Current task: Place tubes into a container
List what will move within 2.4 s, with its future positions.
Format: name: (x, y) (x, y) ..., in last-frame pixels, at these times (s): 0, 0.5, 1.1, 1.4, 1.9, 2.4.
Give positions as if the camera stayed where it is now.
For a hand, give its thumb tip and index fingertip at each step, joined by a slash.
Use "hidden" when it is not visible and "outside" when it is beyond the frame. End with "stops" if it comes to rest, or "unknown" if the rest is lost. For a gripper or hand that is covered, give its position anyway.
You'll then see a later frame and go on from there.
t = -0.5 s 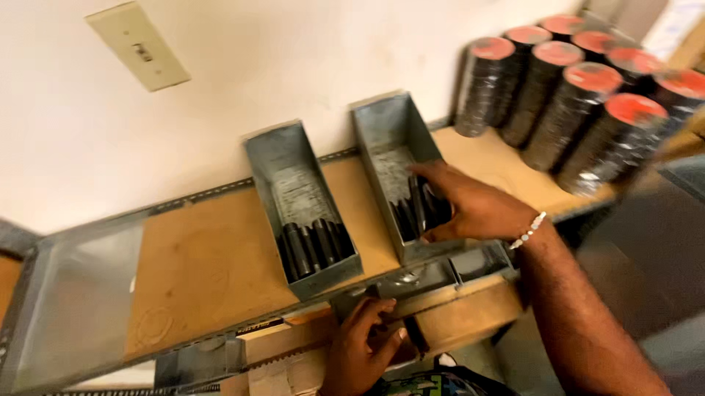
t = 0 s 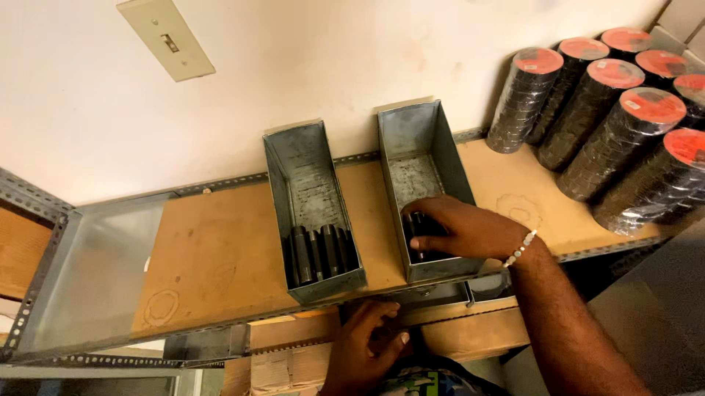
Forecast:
left hand: (403, 335)/(400, 308) (434, 362)/(437, 323) outside outside outside outside
right hand: (412, 246)/(402, 217) (531, 313)/(547, 256) outside outside outside outside

